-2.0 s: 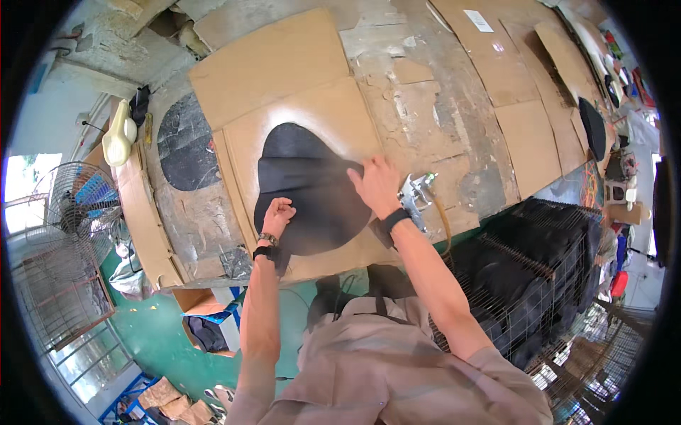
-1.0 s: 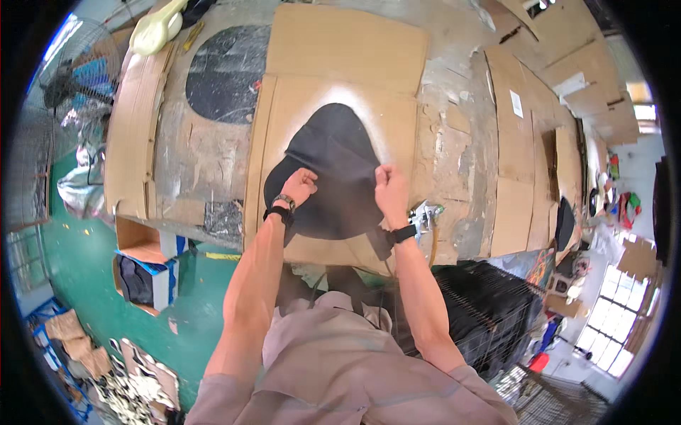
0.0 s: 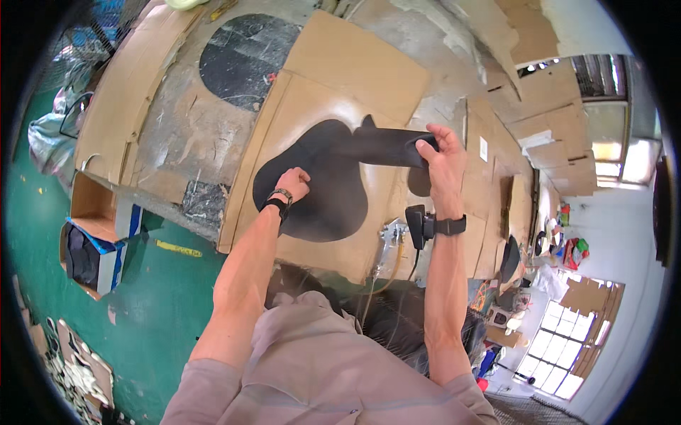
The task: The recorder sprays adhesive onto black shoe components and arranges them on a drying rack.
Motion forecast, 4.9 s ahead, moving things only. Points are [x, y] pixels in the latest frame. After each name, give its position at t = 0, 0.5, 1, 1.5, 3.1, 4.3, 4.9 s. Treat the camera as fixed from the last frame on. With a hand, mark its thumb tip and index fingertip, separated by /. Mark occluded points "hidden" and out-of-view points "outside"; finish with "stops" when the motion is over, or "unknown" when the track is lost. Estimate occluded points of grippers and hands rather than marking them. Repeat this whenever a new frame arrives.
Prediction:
black pear-shaped fabric piece: [381, 147] [417, 258] [405, 339] [429, 366] [454, 364] [443, 353] [452, 354]
left hand: [305, 189]/[306, 181] [343, 195]/[351, 177] [398, 299]/[410, 294] [414, 313]/[428, 320] [448, 321]/[452, 323] [445, 327]/[451, 333] [423, 301]/[425, 299]
right hand: [419, 144]/[428, 127] [450, 249]/[465, 218] [413, 333]/[432, 313] [388, 354]/[401, 349] [439, 365]/[436, 360] [427, 363]/[426, 364] [449, 353]/[453, 354]

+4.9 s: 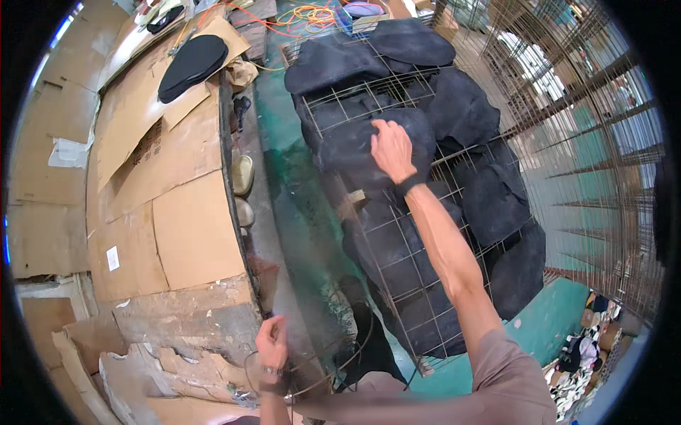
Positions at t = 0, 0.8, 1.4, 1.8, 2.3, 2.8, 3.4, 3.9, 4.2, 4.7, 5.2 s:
black pear-shaped fabric piece: [372, 147] [372, 137] [356, 183] [356, 183] hidden hidden hidden hidden hidden hidden hidden
metal spray gun with hose: [247, 399] [247, 399] [247, 399] [247, 399] [250, 379] outside outside outside outside stops
left hand: [284, 330]/[281, 318] [285, 357]/[278, 345] outside outside outside outside outside stops
right hand: [375, 137]/[375, 124] [337, 137]/[339, 115] [314, 383]/[305, 369] [321, 403]/[311, 395] [276, 363]/[267, 355] [312, 421]/[308, 415] outside outside outside outside outside

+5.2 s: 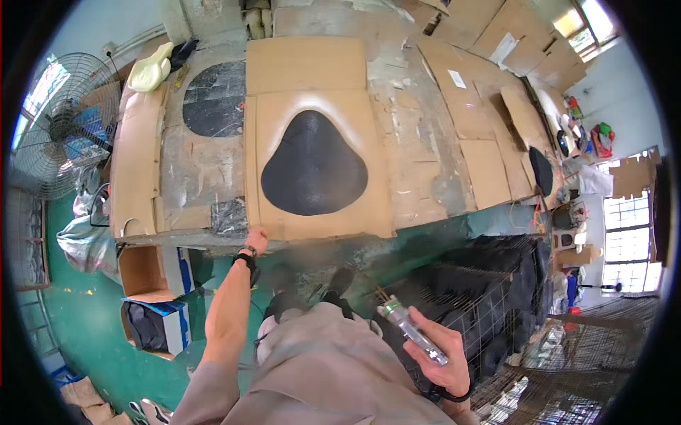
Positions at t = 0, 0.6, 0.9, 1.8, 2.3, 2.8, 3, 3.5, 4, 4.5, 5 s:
metal spray gun with hose: [413, 331] [417, 288] [410, 302] [423, 326] [423, 323] [406, 330] [425, 324] [409, 335] [429, 297] [374, 190] [372, 181]
left hand: [261, 235]/[265, 234] [262, 235]/[265, 233] [261, 235]/[263, 232] [260, 232]/[263, 230] [262, 233]/[263, 231] [261, 232]/[262, 230] [260, 233]/[262, 230] [260, 244]/[258, 237] [288, 230]/[288, 221] [392, 267]/[407, 246] [400, 216]/[397, 210]
right hand: [406, 347]/[413, 309] [405, 300]/[420, 266] [399, 309]/[412, 275] [416, 339]/[428, 302] [417, 335]/[428, 302] [405, 339]/[412, 307] [417, 335]/[430, 305] [414, 347]/[421, 313] [423, 308]/[435, 277] [360, 198]/[372, 170] [397, 228]/[410, 213]

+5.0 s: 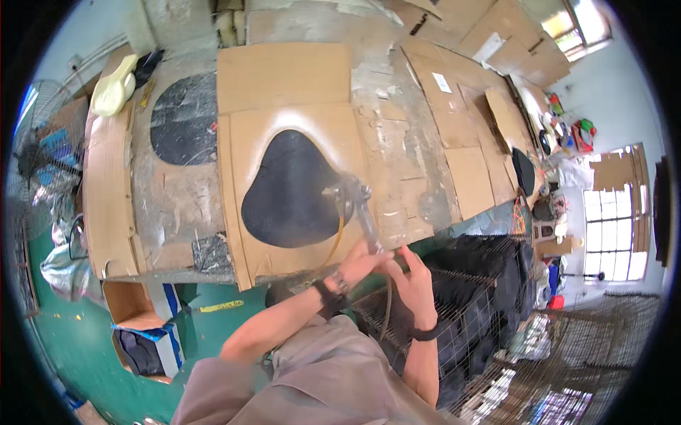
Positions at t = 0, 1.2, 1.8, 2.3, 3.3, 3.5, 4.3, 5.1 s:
black pear-shaped fabric piece: [293, 192] [293, 192] [316, 170] [404, 193] [489, 305] [486, 328] [481, 320] [481, 320]
metal spray gun with hose: [360, 210] [390, 149] stops
left hand: [392, 252]/[389, 245] [259, 230]/[249, 217] [308, 169]/[303, 154] [424, 189]/[428, 163] [508, 296]/[512, 286] [501, 297]/[502, 297] [482, 283]/[476, 283] [433, 270]/[425, 268]
right hand: [389, 265]/[402, 247] [371, 306]/[380, 293] [363, 313]/[373, 301] [363, 311]/[371, 298] [452, 327]/[451, 313] [466, 352]/[466, 342] [467, 342]/[462, 343] [446, 336]/[447, 337]

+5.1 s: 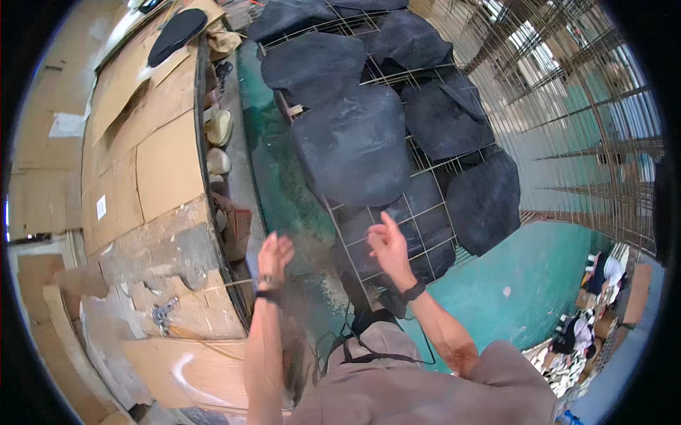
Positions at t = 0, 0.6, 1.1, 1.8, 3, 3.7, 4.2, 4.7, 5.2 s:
empty blue and white cardboard box: [349, 418] [349, 418] [349, 418] [349, 418] [349, 418] [351, 422] outside outside outside
left hand: [272, 237]/[276, 235] [339, 378]/[341, 373] [431, 369]/[430, 366] [419, 394]/[420, 391] [419, 412]/[418, 408] [399, 402]/[400, 400] [396, 400]/[398, 397] stops
right hand: [370, 236]/[380, 215] [334, 358]/[320, 349] [344, 392]/[330, 387] [333, 420]/[327, 419] [349, 423]/[349, 416] [345, 404]/[345, 400] outside/[353, 423] outside outside

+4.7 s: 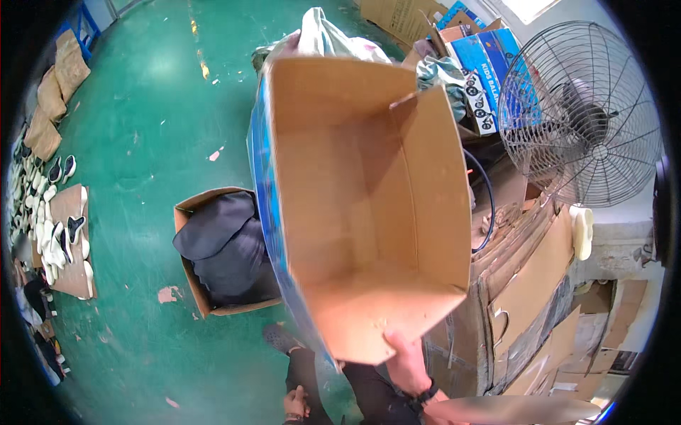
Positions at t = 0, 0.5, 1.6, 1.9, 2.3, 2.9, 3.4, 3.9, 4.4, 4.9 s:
empty blue and white cardboard box: [360, 207] [365, 62] [361, 88] [350, 80] [368, 54] hidden hidden [360, 125] stops
left hand: [300, 386]/[305, 393] [295, 384]/[304, 391] [292, 384]/[303, 389] [297, 382]/[307, 387] [299, 381]/[308, 385] [440, 406]/[449, 396] [404, 376]/[404, 383] [353, 355]/[356, 353] [244, 286]/[242, 280] [280, 332]/[278, 337]
right hand: [389, 335]/[390, 316] [342, 171]/[346, 153] [361, 153]/[352, 155] [371, 156]/[366, 153] [379, 105]/[373, 103] [379, 113]/[361, 127] [308, 207]/[311, 217] [301, 230]/[305, 234] [274, 251]/[275, 246] [266, 232]/[266, 228]

